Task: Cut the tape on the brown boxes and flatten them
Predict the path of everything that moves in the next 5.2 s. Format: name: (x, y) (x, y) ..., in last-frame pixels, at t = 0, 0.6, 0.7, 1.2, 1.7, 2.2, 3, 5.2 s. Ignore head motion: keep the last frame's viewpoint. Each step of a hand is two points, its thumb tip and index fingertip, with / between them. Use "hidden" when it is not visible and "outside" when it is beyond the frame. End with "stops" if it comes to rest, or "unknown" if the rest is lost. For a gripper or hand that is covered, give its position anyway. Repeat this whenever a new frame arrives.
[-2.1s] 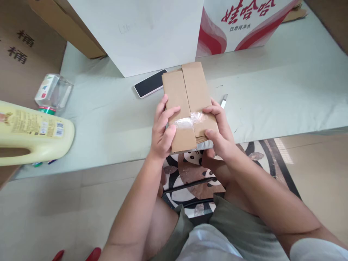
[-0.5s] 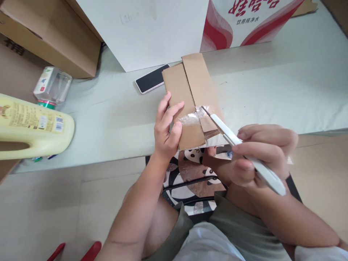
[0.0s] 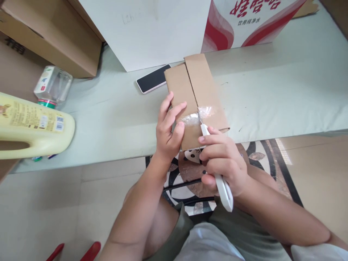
small taped brown cardboard box: (195, 100) (196, 99) (196, 99) (196, 100) (193, 100) (186, 98) (175, 91) (177, 116)
white utility knife: (216, 165) (206, 162) (205, 158) (203, 157) (225, 130) (234, 119) (234, 110) (234, 110)
left hand: (181, 125)/(186, 104) (180, 125)/(186, 105) (182, 125)/(187, 105) (182, 125)/(187, 106) (179, 127)/(184, 105) (170, 124)/(174, 103) (150, 111)/(142, 97) (138, 107)/(137, 111)
right hand: (201, 182)/(202, 174) (192, 171)/(192, 171) (191, 168)/(191, 170) (190, 162)/(190, 165) unknown

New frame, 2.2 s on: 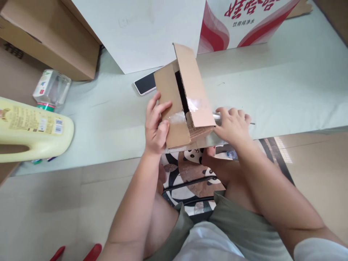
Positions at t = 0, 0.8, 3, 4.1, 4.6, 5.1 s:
small taped brown cardboard box: (182, 99) (172, 92) (174, 117) (177, 107) hidden hidden
white utility knife: (231, 119) (232, 110) stops
left hand: (167, 125)/(170, 105) (147, 113)/(140, 99) (135, 109)/(135, 113) (130, 107)/(133, 107) (134, 112)/(140, 114) (136, 109)/(141, 111)
right hand: (211, 119)/(216, 112) (217, 123)/(218, 110) (236, 104)/(229, 113) (219, 116)/(220, 117) unknown

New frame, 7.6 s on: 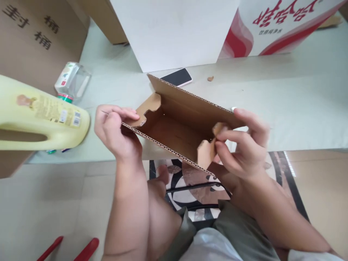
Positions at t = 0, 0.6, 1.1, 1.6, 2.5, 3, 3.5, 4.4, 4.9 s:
small taped brown cardboard box: (179, 125) (186, 125) (191, 125) (191, 125) (195, 125) (178, 115) (205, 83) (213, 100) (205, 105)
left hand: (113, 114)/(125, 118) (153, 115)/(144, 95) (156, 111)/(159, 101) (156, 110)/(160, 103) (156, 109)/(163, 106) (139, 107)/(144, 100) unknown
right hand: (218, 141)/(220, 138) (249, 132)/(226, 126) (234, 128)/(222, 130) (231, 130)/(224, 124) (234, 134)/(236, 111) (231, 120)/(217, 115) (225, 148)/(263, 117) (249, 132)/(242, 109) (226, 138)/(220, 114)

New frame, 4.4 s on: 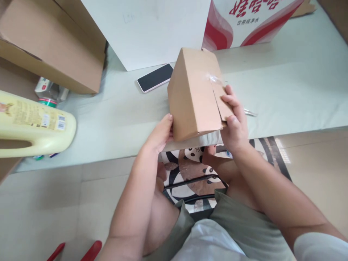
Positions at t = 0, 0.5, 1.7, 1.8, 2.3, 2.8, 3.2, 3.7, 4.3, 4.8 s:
small taped brown cardboard box: (197, 94) (189, 99) (194, 99) (195, 99) (196, 100) (194, 101) stops
white utility knife: (248, 112) (248, 112) (257, 91) (258, 89) (249, 99) (242, 98) (227, 101) (242, 102) (230, 103) (245, 101)
left hand: (172, 114)/(180, 118) (171, 122)/(174, 98) (178, 124)/(181, 103) (181, 124)/(184, 103) stops
right hand: (227, 121)/(220, 100) (206, 129)/(199, 106) unknown

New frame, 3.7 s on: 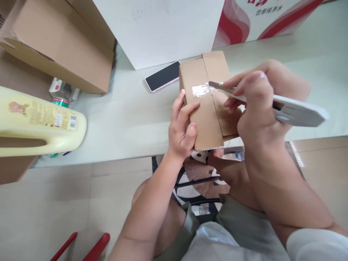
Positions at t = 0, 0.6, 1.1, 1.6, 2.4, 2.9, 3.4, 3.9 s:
small taped brown cardboard box: (208, 100) (207, 100) (208, 99) (211, 98) (196, 89) (202, 96) (212, 112) (214, 110)
white utility knife: (271, 104) (253, 104) (273, 102) (307, 88) (240, 92) stops
left hand: (194, 129)/(199, 104) (194, 129)/(198, 105) (193, 128)/(199, 104) (190, 128)/(194, 101) (149, 104)/(160, 105) (166, 118)/(158, 113) (170, 134)/(161, 130) (160, 120)/(165, 117)
right hand: (249, 73)/(236, 98) (219, 81)/(222, 102) (236, 76)/(233, 101) outside/(309, 100) (228, 117)/(222, 103) (220, 127)/(224, 122) (258, 113)/(250, 124) (267, 108)/(246, 112)

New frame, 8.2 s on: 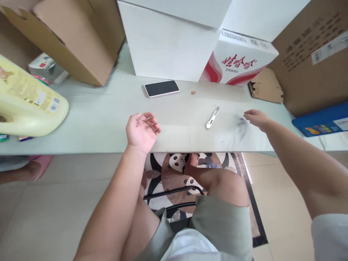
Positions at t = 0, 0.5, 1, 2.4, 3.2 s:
small brown cardboard box: (73, 40) (73, 40) (81, 42) (181, 134) (178, 133)
left hand: (140, 113)/(150, 116) (114, 111)/(121, 114) (98, 110)/(102, 112) (162, 113)/(152, 94) (151, 110)/(154, 110)
right hand: (240, 113)/(241, 114) (147, 87)/(142, 83) (76, 52)/(77, 56) (224, 130)/(204, 126) (217, 128)/(212, 120)

